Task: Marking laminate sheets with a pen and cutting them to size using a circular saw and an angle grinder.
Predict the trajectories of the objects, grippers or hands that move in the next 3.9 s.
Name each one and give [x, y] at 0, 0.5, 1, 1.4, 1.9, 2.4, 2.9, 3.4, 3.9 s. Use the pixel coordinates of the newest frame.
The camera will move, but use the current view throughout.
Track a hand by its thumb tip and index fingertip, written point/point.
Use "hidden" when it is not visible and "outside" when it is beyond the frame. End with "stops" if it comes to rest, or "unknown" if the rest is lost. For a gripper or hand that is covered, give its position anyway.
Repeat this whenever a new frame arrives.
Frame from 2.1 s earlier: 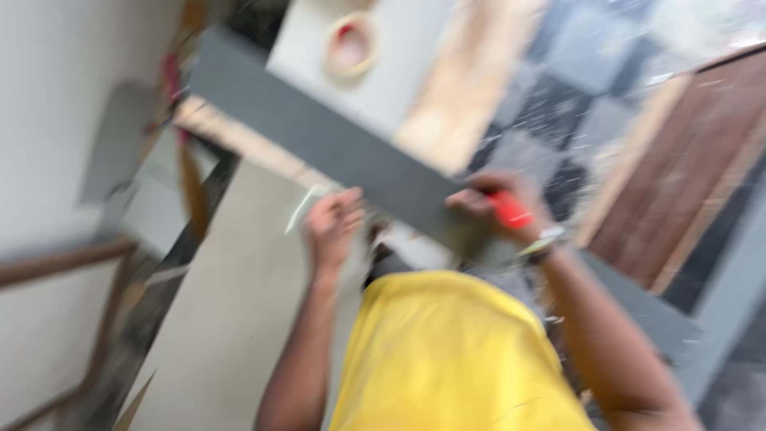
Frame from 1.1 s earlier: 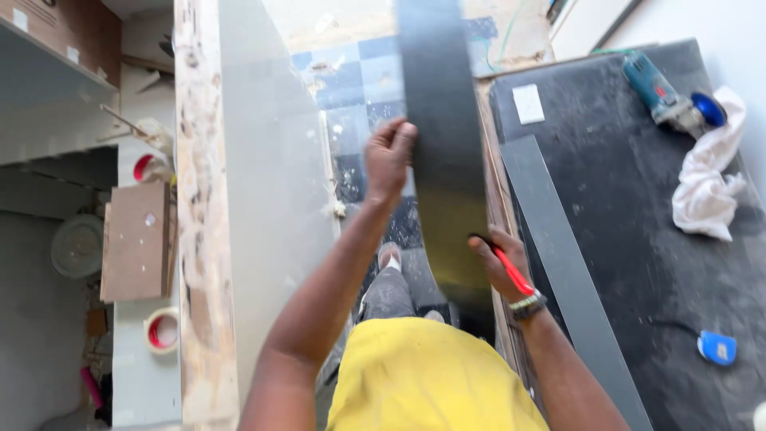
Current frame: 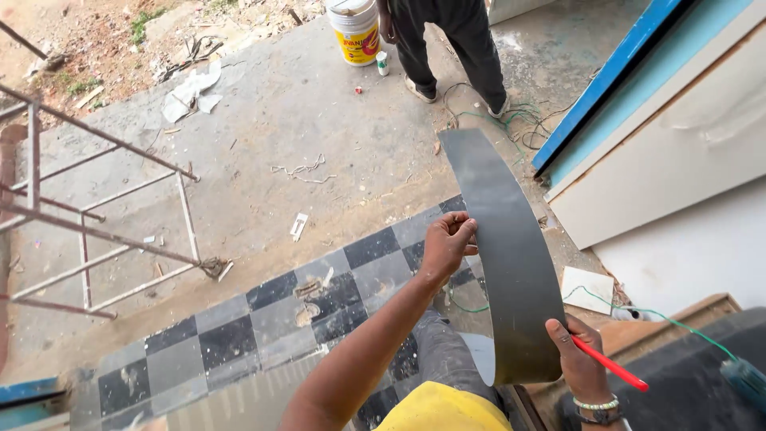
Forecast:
wide dark grey laminate strip: [515, 257] [548, 72] outside outside outside outside outside outside outside
red pen: [608, 364] [615, 98] outside outside outside outside outside outside outside
left hand: [473, 218]/[474, 215] [440, 92]/[444, 99] outside/[455, 7] outside outside outside outside outside outside
right hand: [550, 318]/[543, 321] [570, 78]/[570, 99] outside outside unknown

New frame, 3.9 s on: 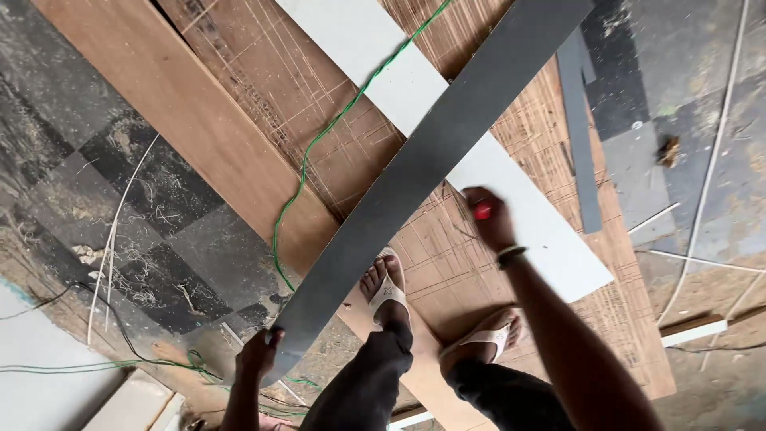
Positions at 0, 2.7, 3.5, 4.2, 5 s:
wide dark grey laminate strip: [413, 174] [384, 180] [363, 198] [368, 194] [362, 204]
red pen: [482, 211] [575, 266] [431, 274] [432, 207] [373, 264]
small wooden block: hidden [551, 268] [394, 276] [386, 184] [321, 271]
left hand: [283, 332]/[270, 333] [385, 199]/[345, 155] [342, 171]/[347, 172] [357, 172]/[357, 166] [305, 152]/[340, 155]
right hand: [476, 199]/[470, 192] [574, 278]/[580, 268] [422, 291]/[424, 284] [403, 219]/[409, 205] [359, 275]/[351, 261]

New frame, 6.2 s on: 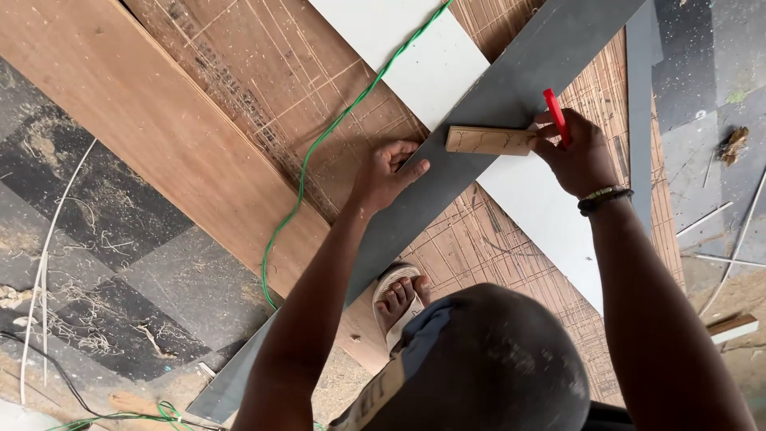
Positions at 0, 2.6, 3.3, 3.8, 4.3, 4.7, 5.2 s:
wide dark grey laminate strip: [437, 174] [393, 240] [408, 193] [443, 163] stops
small wooden block: [491, 141] [723, 165] stops
narrow grey laminate strip: [640, 108] [640, 108] outside outside stops
left hand: [427, 164]/[420, 149] [371, 262]/[363, 248] [441, 213]/[404, 145] [440, 37]/outside outside outside outside

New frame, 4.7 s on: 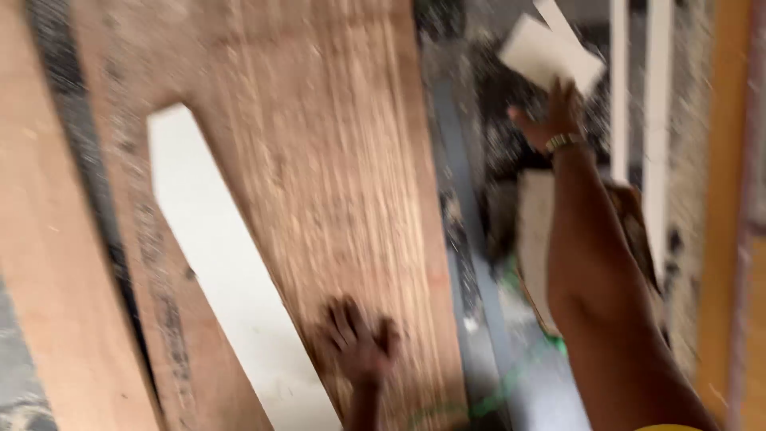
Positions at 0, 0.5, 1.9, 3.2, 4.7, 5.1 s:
white rectangular laminate offcut: [548, 56] [472, 75] hidden outside outside outside
right hand: [510, 111]/[563, 73] [462, 127]/[517, 85] unknown

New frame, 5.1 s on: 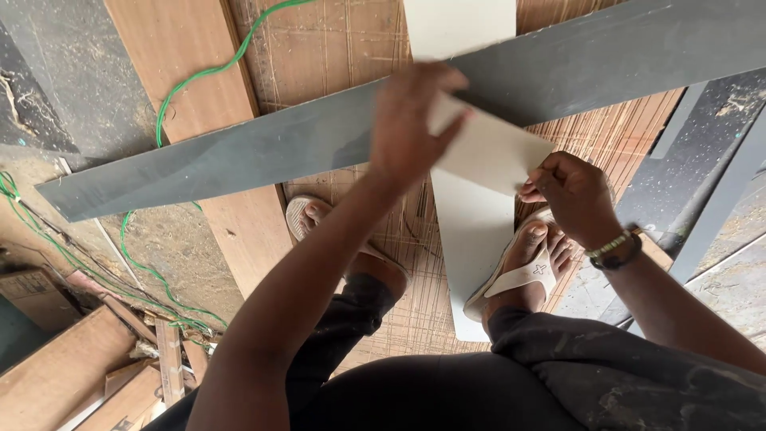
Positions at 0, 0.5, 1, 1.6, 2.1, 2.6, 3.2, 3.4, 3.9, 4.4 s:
white rectangular laminate offcut: [485, 146] [477, 129] [474, 131] [477, 131] [475, 130] [477, 126] [475, 123] [477, 120] stops
left hand: [470, 121]/[459, 92] [441, 113]/[424, 82] [515, 153]/[453, 88] [518, 152]/[453, 89] [515, 149]/[440, 89] [518, 148]/[448, 83] [517, 150]/[447, 78] [519, 155]/[449, 77] [515, 144]/[446, 77] [511, 135]/[445, 77]
right hand: [537, 174]/[533, 178] [537, 151]/[532, 156] [536, 150]/[532, 157] [545, 141]/[537, 146] [544, 142]/[537, 145] [544, 140]/[536, 141] [544, 140]/[536, 141] [547, 146]/[539, 147] [542, 139]/[533, 146] [541, 140]/[532, 145]

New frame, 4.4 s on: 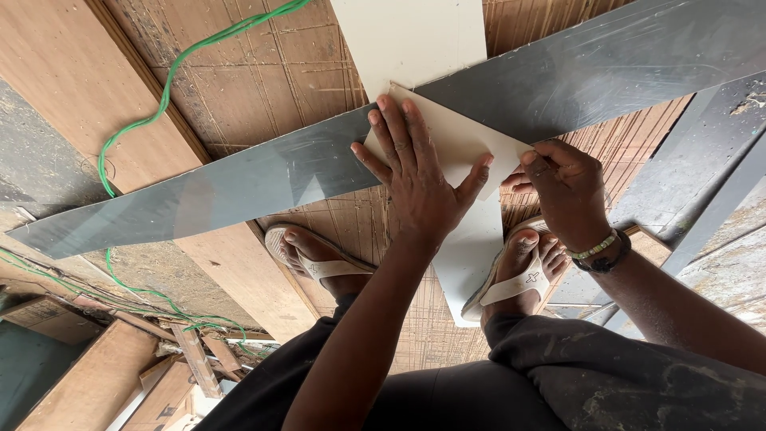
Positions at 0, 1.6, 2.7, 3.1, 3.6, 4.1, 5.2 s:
red pen: hidden [536, 142] [471, 126] [480, 125] [542, 156] [476, 138] [551, 156]
right hand: [525, 157]/[517, 159] [478, 149]/[471, 121] [442, 135]/[432, 109] [451, 143]/[437, 124] [507, 166]/[501, 139] [455, 151]/[445, 122] [525, 167]/[506, 132]

